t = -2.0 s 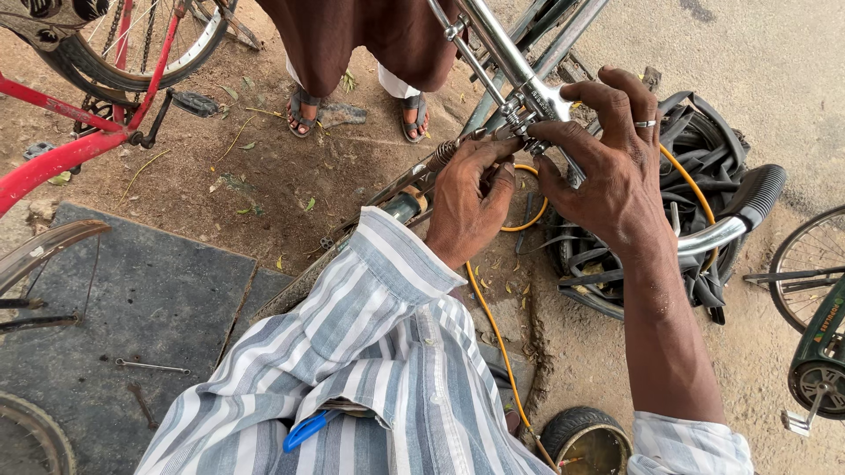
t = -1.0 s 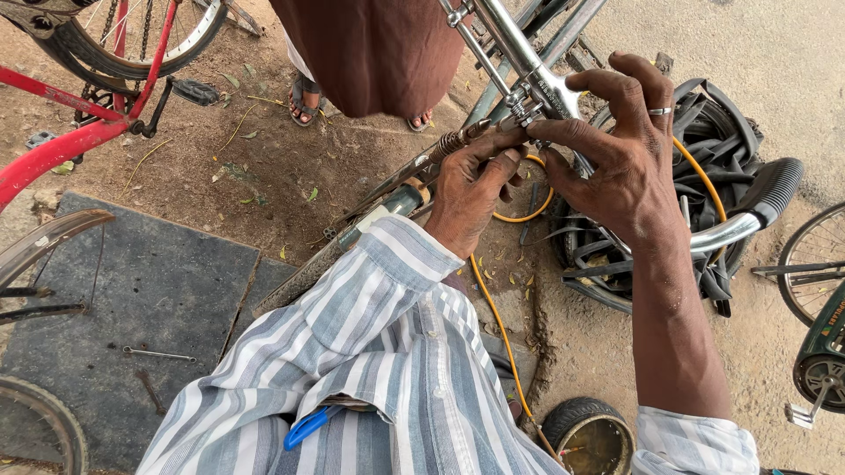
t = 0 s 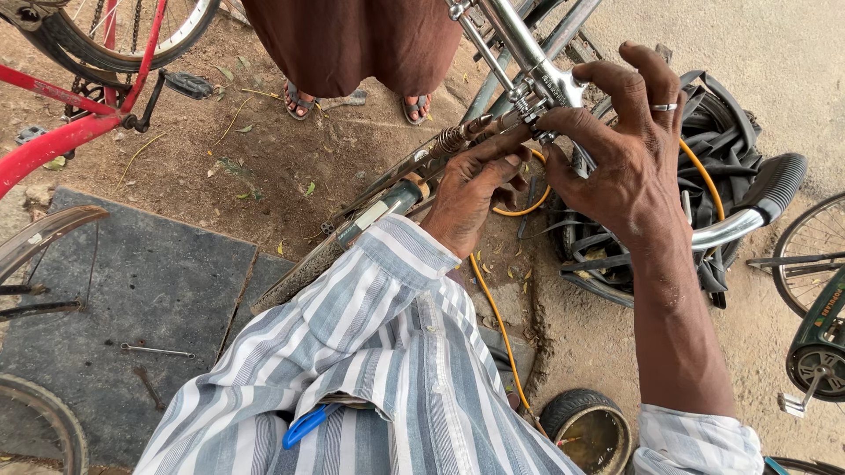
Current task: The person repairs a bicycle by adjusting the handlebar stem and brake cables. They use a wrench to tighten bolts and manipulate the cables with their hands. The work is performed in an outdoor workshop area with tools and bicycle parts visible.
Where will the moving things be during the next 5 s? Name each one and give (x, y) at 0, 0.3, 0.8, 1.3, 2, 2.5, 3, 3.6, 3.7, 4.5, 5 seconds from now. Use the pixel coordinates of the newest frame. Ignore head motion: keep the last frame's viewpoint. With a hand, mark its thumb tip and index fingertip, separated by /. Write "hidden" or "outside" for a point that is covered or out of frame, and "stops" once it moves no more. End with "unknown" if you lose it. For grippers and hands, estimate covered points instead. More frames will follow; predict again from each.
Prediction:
left hand: (516, 159)/(528, 141) (513, 162)/(524, 141) (515, 160)/(521, 137) (515, 157)/(520, 134) (517, 155)/(527, 134) (525, 133)/(526, 129) stops

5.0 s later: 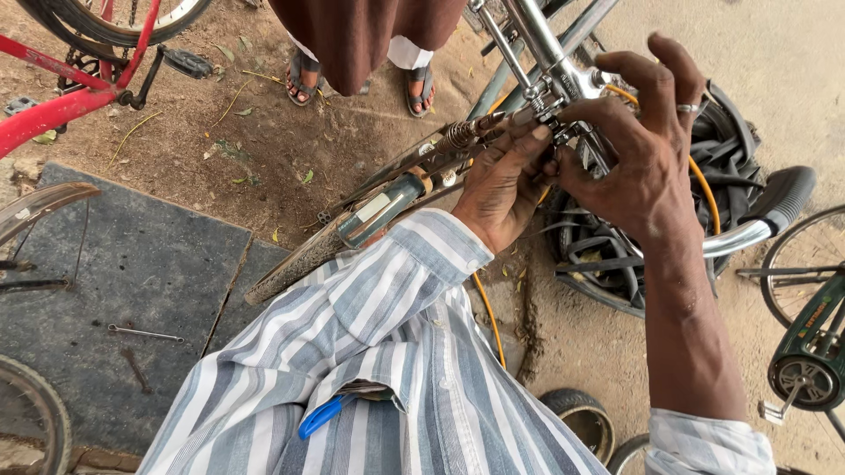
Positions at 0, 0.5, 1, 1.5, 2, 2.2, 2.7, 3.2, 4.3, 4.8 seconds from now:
left hand: (542, 132)/(537, 126) (545, 129)/(538, 125) (541, 129)/(543, 126) (547, 129)/(539, 128) (551, 124)/(542, 123) (556, 125)/(542, 126) (549, 127)/(538, 125) (556, 123)/(539, 129) (533, 126)/(530, 136) (391, 348)/(399, 343)
right hand: (571, 146)/(568, 124) (577, 147)/(566, 124) (578, 147)/(568, 126) (577, 150)/(570, 131) (585, 139)/(585, 92) (598, 125)/(600, 75) (601, 122)/(595, 66) (833, 248)/(832, 225) (554, 205)/(546, 200) (482, 223)/(479, 222)

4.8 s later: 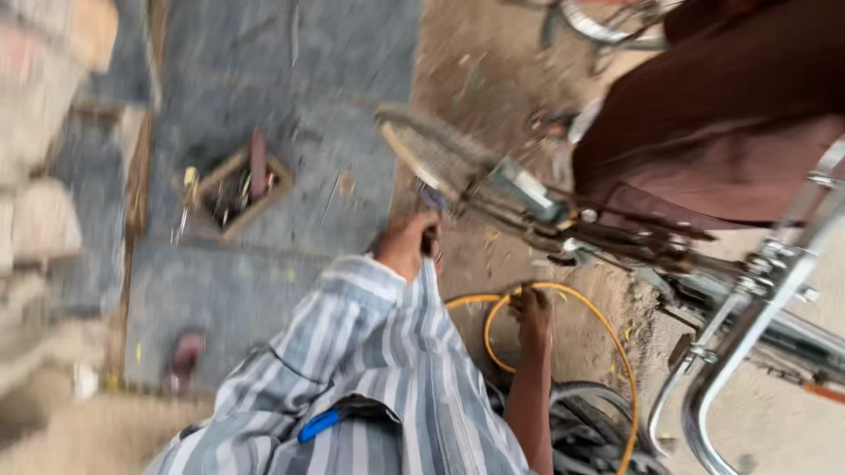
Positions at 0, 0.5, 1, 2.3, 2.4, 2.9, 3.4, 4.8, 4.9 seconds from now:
flat multi-hole metal spanner: hidden (428, 173) (428, 173) (345, 170) (351, 171) (435, 200) (545, 169) (834, 244) (803, 242)
left hand: (429, 218)/(435, 224) (268, 282)/(272, 280) (295, 259)/(301, 263) (310, 249)/(315, 251) (313, 233)/(319, 237) (409, 210)/(437, 155) (520, 181)/(516, 158) (776, 231)/(799, 229) (740, 227)/(753, 221)
right hand: (526, 288)/(521, 288) (430, 253)/(428, 250) (400, 200)/(405, 199) (337, 196)/(339, 201) (344, 197)/(345, 204) (442, 217)/(434, 218) (551, 188)/(545, 199) (702, 425)/(704, 432) (703, 426)/(705, 432)

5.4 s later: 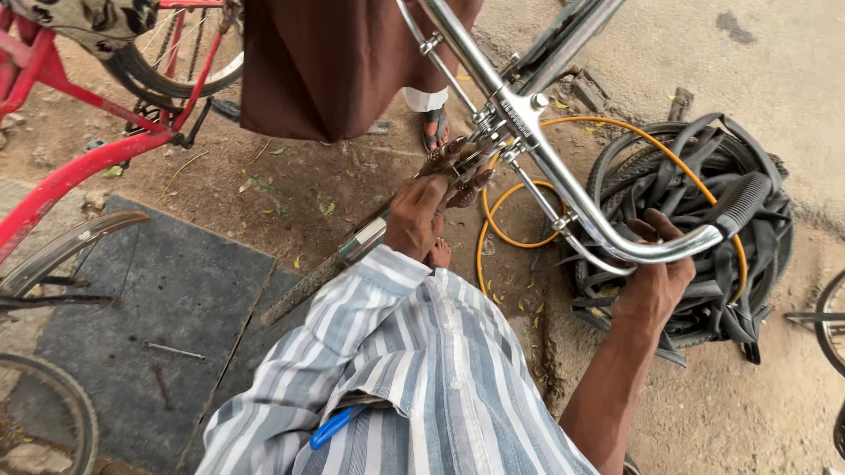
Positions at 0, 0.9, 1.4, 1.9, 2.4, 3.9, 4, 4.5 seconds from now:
flat multi-hole metal spanner: (462, 164) (478, 155) (469, 159) (463, 163) (478, 149) (468, 157) (472, 155) (478, 157)
left hand: (437, 197)/(440, 185) (463, 175)/(449, 166) (452, 193)/(444, 195) (435, 187)/(428, 181) (463, 164)/(455, 154) (435, 187)/(446, 163) (446, 186)/(453, 161) (448, 190)/(451, 169)

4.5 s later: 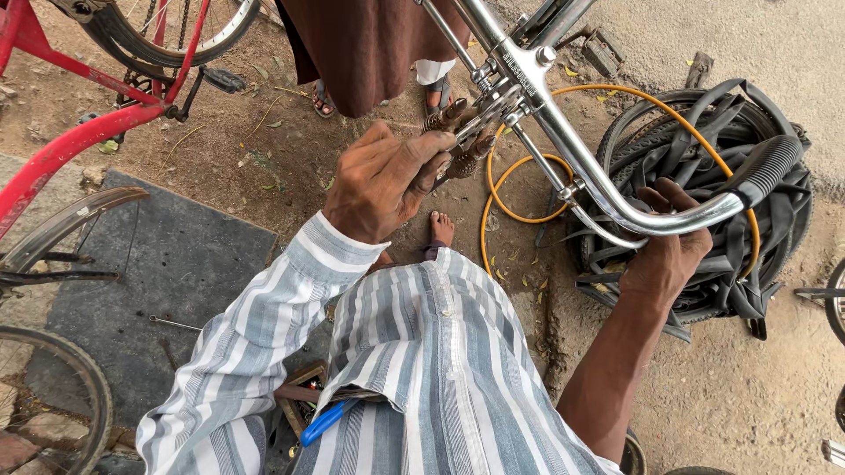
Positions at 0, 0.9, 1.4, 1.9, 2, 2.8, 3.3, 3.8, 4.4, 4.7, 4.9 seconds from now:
flat multi-hole metal spanner: (478, 119) (456, 153) (473, 112) (469, 120) (469, 122) (471, 121) (468, 140) (468, 118) (473, 128) (471, 129) (465, 136)
left hand: (445, 156)/(447, 131) (437, 186)/(434, 177) (430, 140)/(437, 111) (418, 170)/(438, 124) (418, 175)/(439, 125) (421, 180)/(431, 144) (438, 171)/(436, 165) (434, 157)/(424, 143) (440, 173)/(431, 158) (433, 175)/(428, 156) (449, 169)/(444, 158)

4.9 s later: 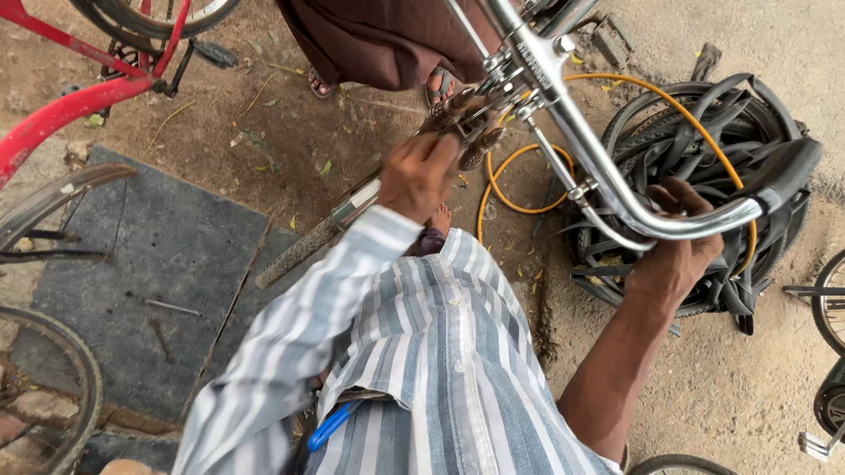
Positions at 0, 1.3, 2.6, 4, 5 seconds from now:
flat multi-hole metal spanner: (473, 127) (484, 113) (484, 115) (479, 104) (477, 122)
left hand: (454, 160)/(450, 149) (435, 158)/(435, 138) (455, 147)/(444, 128) (444, 140)/(441, 124) (447, 160)/(437, 156)

